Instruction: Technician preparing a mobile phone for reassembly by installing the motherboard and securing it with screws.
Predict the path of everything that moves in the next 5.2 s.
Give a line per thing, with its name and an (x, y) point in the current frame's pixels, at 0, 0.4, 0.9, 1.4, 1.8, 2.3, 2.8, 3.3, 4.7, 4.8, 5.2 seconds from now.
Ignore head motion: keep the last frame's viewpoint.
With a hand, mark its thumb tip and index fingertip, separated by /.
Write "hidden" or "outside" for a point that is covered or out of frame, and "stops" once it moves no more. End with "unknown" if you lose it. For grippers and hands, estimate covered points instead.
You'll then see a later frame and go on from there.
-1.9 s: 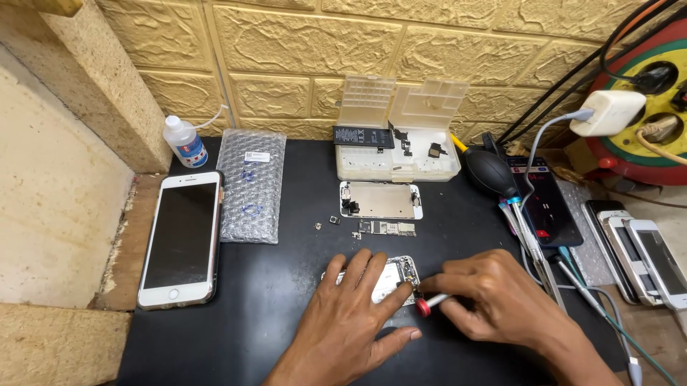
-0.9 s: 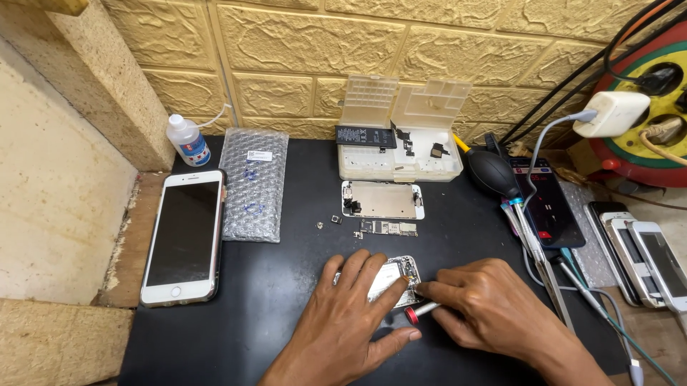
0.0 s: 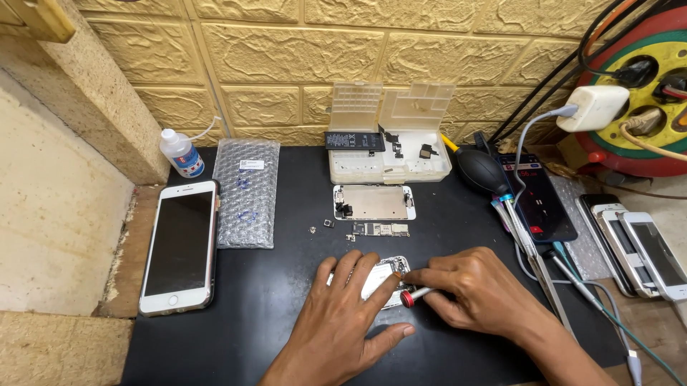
silver phone rear housing: (372, 283) (373, 283) (371, 284) (374, 284) (373, 284) (375, 284) (376, 288) (378, 297) (370, 295) (372, 297) (370, 318)
red-capped silver screwdriver: (423, 293) (426, 281) (412, 288) (424, 270) (412, 278) (416, 288) (450, 324) (542, 266) (645, 376) stops
left hand: (413, 326)/(395, 277) (412, 324)/(395, 275) (411, 325)/(394, 273) (411, 325)/(392, 273) (415, 328)/(393, 272) (417, 328)/(396, 267) (421, 333)/(401, 273) (385, 329)/(365, 277) (352, 324)/(325, 285) (353, 327)/(327, 289) (335, 303)/(341, 281)
right hand: (428, 287)/(402, 278) (437, 280)/(408, 275) (430, 284)/(405, 283) (439, 272)/(410, 272) (429, 280)/(404, 276) (428, 282)/(409, 277) (431, 283)/(412, 281) (483, 239)/(482, 244) (406, 317)/(395, 264) (407, 319)/(401, 267) (414, 334)/(402, 278)

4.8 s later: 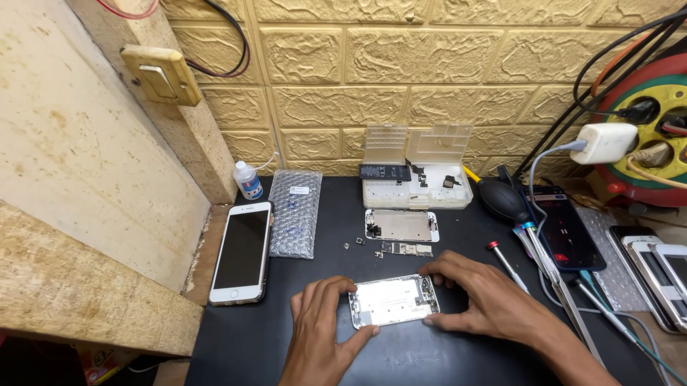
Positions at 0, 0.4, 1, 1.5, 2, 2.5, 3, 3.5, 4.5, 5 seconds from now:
silver phone rear housing: (394, 301) (391, 316) (407, 312) (407, 308) (407, 303) (407, 299) (405, 296) (404, 295) stops
red-capped silver screwdriver: (510, 269) (510, 269) (510, 269) (510, 269) (510, 269) (510, 269) (514, 285) (542, 268) (523, 290) (523, 290)
left hand: (377, 327)/(356, 291) (362, 301)/(368, 286) (402, 331)/(414, 311) (398, 333)/(400, 306) (381, 326)/(362, 261) (381, 320)/(369, 282) (382, 318)/(369, 286) (380, 314)/(367, 284) (382, 316)/(371, 285) (384, 316)/(375, 289)
right hand: (424, 323)/(421, 278) (429, 333)/(419, 284) (402, 322)/(409, 256) (413, 344)/(407, 291) (413, 332)/(399, 282) (452, 326)/(458, 291) (519, 308)/(513, 304) (530, 291)/(548, 285) (397, 316)/(384, 287) (398, 315)/(382, 286)

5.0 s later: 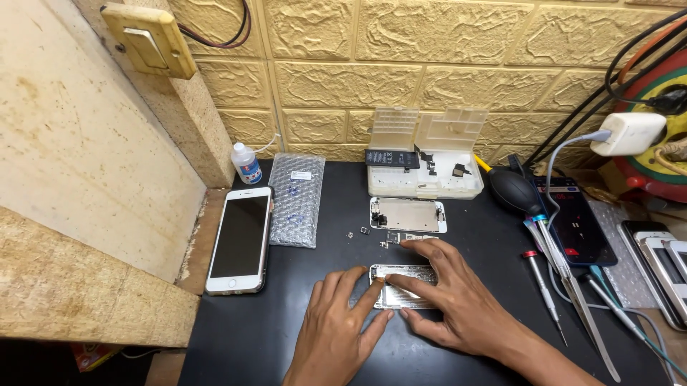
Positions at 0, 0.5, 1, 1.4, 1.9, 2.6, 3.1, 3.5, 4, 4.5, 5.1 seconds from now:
right hand: (404, 310)/(388, 279) (401, 309)/(389, 285) (391, 258)/(386, 246) (363, 236)/(365, 224) (378, 222)/(366, 215) (374, 228)/(361, 223) (371, 236)/(369, 230) (376, 245)/(376, 242) (359, 227)/(354, 225) (431, 254)/(430, 237) (433, 256)/(430, 240)

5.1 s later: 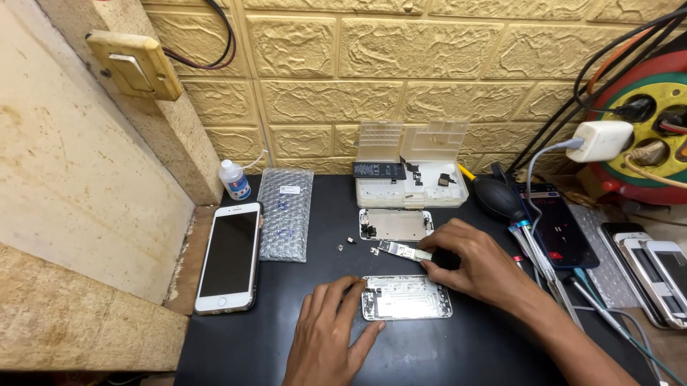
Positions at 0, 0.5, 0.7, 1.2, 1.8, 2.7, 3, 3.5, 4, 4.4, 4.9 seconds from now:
narrow phone motherboard: (405, 251) (409, 249) (410, 250) (407, 272) (401, 281) stops
left hand: (381, 321)/(365, 283) (383, 321)/(367, 286) (384, 321)/(367, 283) (383, 322)/(369, 289) (384, 322)/(371, 293) (383, 316)/(366, 286) (383, 319)/(367, 291) (388, 322)/(379, 295) (394, 327)/(384, 294) stops
right hand: (422, 265)/(419, 250) (427, 262)/(419, 247) (427, 263)/(419, 248) (425, 285)/(417, 268) (424, 293)/(417, 276) (418, 296)/(409, 281) (420, 299)/(408, 283) (418, 294)/(411, 283) (412, 292)/(413, 280) (414, 291)/(422, 282) (403, 293)/(407, 280)

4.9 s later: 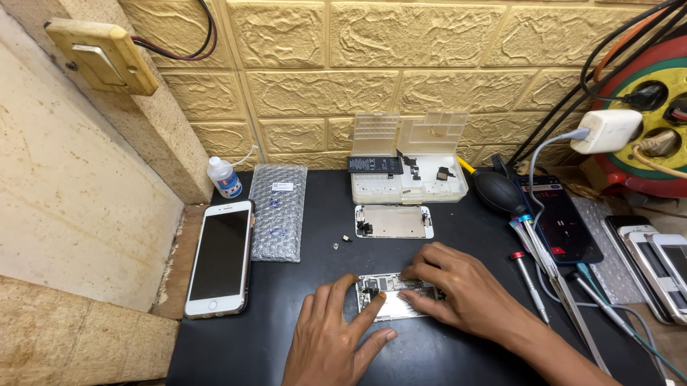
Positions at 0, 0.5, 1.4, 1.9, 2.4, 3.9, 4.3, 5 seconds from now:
left hand: (392, 331)/(382, 294) (393, 331)/(384, 294) (398, 333)/(382, 284) (401, 333)/(381, 283) (402, 332)/(382, 282) (413, 341)/(383, 282) stops
right hand: (400, 295)/(404, 281) (399, 293)/(402, 282) (407, 295)/(401, 278) (412, 285)/(410, 279) (419, 279)/(410, 277) (431, 286)/(412, 283) (432, 283)/(413, 283) (468, 249)/(455, 249)

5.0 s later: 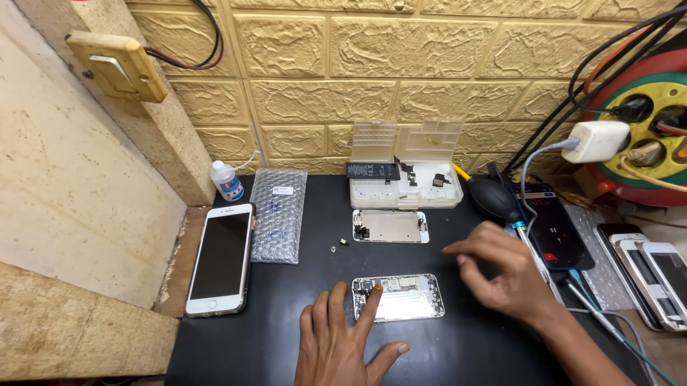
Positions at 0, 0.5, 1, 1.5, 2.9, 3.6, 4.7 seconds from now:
left hand: (405, 342)/(376, 285) (407, 346)/(376, 285) (407, 346)/(380, 287) (406, 347)/(380, 295) (395, 338)/(369, 296) (390, 332)/(366, 293) (396, 338)/(367, 303)
right hand: (459, 253)/(447, 253) (415, 293)/(398, 288) (425, 285)/(409, 285) (430, 279)/(413, 280) (412, 289)/(400, 281) (396, 289)/(401, 279) (398, 289)/(399, 281)

